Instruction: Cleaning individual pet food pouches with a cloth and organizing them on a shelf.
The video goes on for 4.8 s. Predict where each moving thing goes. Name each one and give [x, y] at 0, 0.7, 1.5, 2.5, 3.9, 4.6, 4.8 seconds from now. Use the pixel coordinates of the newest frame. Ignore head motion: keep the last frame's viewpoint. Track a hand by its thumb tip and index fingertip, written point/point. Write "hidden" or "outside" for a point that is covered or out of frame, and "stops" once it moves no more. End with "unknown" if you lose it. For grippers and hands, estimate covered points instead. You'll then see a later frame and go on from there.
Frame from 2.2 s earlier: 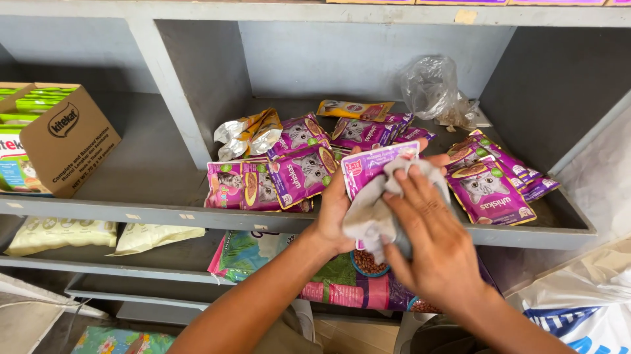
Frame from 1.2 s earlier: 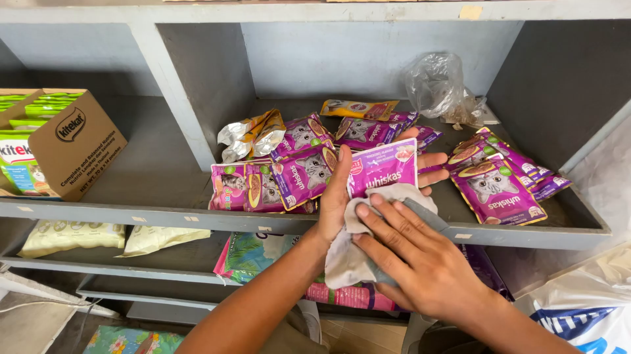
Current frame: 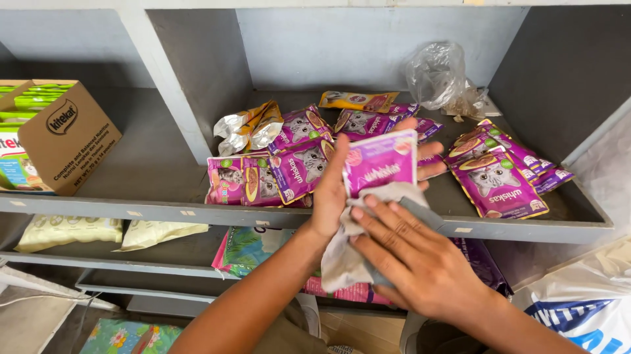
grey-white cleaning cloth: [365, 238] [366, 242] [389, 218] [364, 243] [396, 203] [399, 206] [385, 214]
purple Whiskas Junior pouch: [383, 175] [365, 172] [350, 159] [363, 166] [376, 177] [392, 168] [400, 175]
left hand: [348, 137]/[418, 124] [329, 142]/[390, 106] [293, 130]/[358, 95] [311, 128]/[375, 102] [389, 164]/[412, 165] [367, 146]/[427, 148] [362, 164]/[435, 158]
right hand: [367, 269]/[362, 229] [373, 273]/[372, 228] [378, 257]/[382, 213] [365, 279]/[357, 237] [378, 247]/[378, 204] [393, 231]/[400, 189] [374, 258]/[373, 217]

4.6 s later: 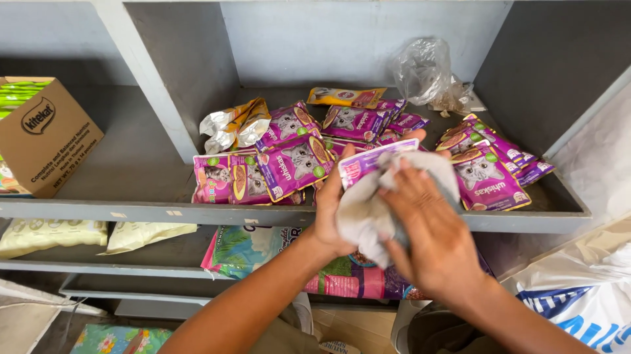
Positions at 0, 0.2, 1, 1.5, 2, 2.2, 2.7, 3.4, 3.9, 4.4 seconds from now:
grey-white cleaning cloth: [386, 205] [373, 213] [377, 208] [382, 203] [372, 213] [381, 204] [406, 221] [413, 184] [372, 224] [395, 195]
purple Whiskas Junior pouch: [380, 167] [388, 174] [382, 164] [381, 164] [379, 164] [375, 168] [377, 182] [378, 175] [395, 170] [395, 165]
left hand: [354, 145]/[413, 147] [350, 164]/[422, 157] [356, 146]/[420, 137] [381, 161]/[444, 175] [351, 143]/[423, 139] [364, 152]/[427, 152] [354, 168]/[364, 115] [388, 175]/[416, 160] [343, 173]/[402, 170] [379, 181]/[406, 168]
right hand: [382, 230]/[387, 188] [362, 257]/[361, 216] [377, 229]/[383, 191] [372, 243]/[375, 197] [380, 239]/[379, 197] [376, 237]/[374, 193] [388, 251]/[395, 187] [424, 206]/[463, 165] [376, 256]/[382, 206] [384, 238]/[390, 195]

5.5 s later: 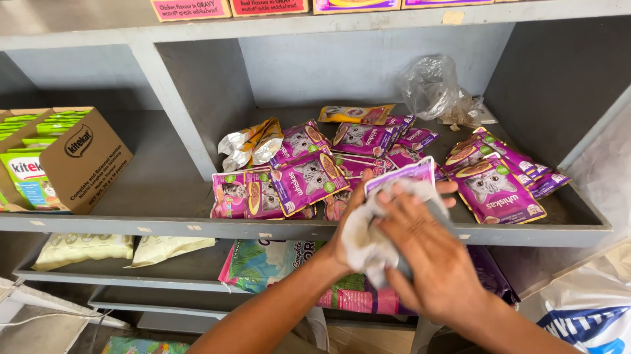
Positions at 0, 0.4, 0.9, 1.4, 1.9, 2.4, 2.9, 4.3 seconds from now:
grey-white cleaning cloth: [383, 231] [389, 219] [390, 219] [377, 233] [399, 214] [380, 235] [403, 214] [373, 234]
purple Whiskas Junior pouch: [402, 183] [402, 178] [391, 177] [385, 183] [379, 192] [389, 190] [383, 190] [378, 182]
left hand: [361, 171]/[413, 187] [371, 178]/[449, 190] [342, 178]/[411, 181] [343, 168]/[410, 164] [338, 165]/[397, 168] [351, 162]/[430, 177] [347, 162]/[406, 170] [351, 165]/[396, 136]
right hand: [391, 252]/[390, 212] [385, 258]/[383, 214] [392, 244]/[396, 201] [378, 268]/[367, 230] [395, 241]/[396, 201] [375, 270]/[371, 229] [395, 249]/[393, 203] [375, 266]/[369, 228]

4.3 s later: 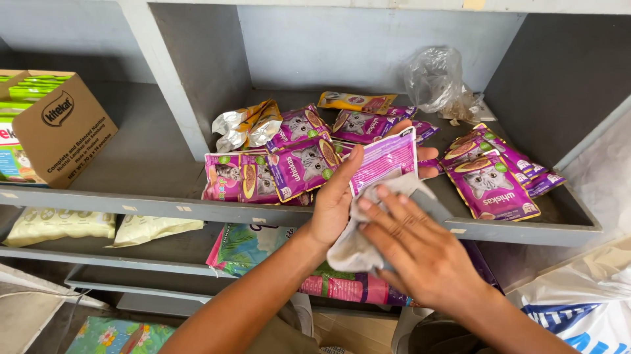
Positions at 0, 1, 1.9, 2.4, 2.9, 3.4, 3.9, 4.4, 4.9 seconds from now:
grey-white cleaning cloth: [375, 224] [372, 234] [436, 204] [360, 255] [380, 226] [402, 199] [389, 212] [395, 210] [384, 215]
purple Whiskas Junior pouch: [385, 171] [355, 162] [357, 165] [365, 170] [404, 178] [381, 178] [373, 171] [364, 164] [397, 174]
left hand: [359, 152]/[406, 125] [307, 134]/[370, 114] [299, 130]/[362, 112] [315, 135]/[370, 114] [351, 150]/[427, 146] [356, 161]/[421, 167] [369, 161]/[425, 188] [320, 134]/[375, 106] [347, 156]/[426, 154]
right hand: [374, 257]/[372, 218] [372, 267]/[364, 231] [438, 228]/[444, 195] [360, 274]/[365, 241] [372, 253]/[370, 222] [398, 228]/[399, 190] [384, 252]/[381, 211] [395, 239]/[394, 201] [385, 239]/[387, 204]

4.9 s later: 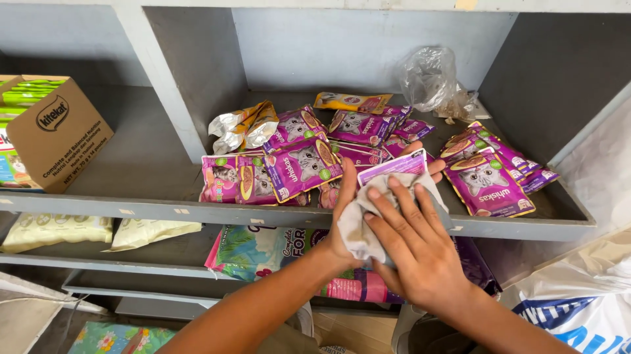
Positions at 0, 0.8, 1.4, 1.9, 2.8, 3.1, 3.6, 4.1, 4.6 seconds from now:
grey-white cleaning cloth: [380, 216] [409, 220] [497, 191] [387, 224] [413, 203] [410, 206] [457, 231] [432, 264] [446, 254]
purple Whiskas Junior pouch: [392, 175] [380, 169] [392, 181] [412, 178] [396, 183] [383, 200] [376, 179] [388, 187] [434, 182]
left hand: [343, 158]/[421, 155] [362, 168]/[377, 122] [368, 162]/[405, 146] [345, 166]/[402, 193] [355, 161]/[415, 164] [367, 172]/[420, 182] [350, 165]/[403, 146] [349, 158]/[406, 145] [456, 166]/[468, 107]
right hand: [381, 241]/[383, 206] [390, 242]/[402, 190] [514, 213]/[534, 174] [372, 263]/[371, 222] [401, 229]/[404, 191] [393, 238]/[393, 198] [455, 213]/[443, 201] [414, 239]/[402, 240] [442, 228]/[434, 243]

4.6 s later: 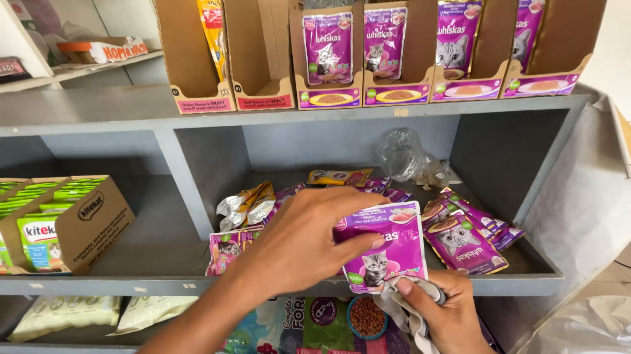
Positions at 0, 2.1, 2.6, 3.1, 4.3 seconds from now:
grey-white cleaning cloth: [410, 311] hidden hidden hidden outside
purple Whiskas Junior pouch: [383, 248] [335, 56] [323, 58] hidden hidden
purple Whiskas Junior pouch: [321, 254] [321, 254] [321, 254] [321, 254] [343, 269]
left hand: [376, 239]/[381, 197] [322, 24]/[325, 16] [294, 65]/[305, 56] [309, 267]/[327, 265] [346, 257]/[361, 244]

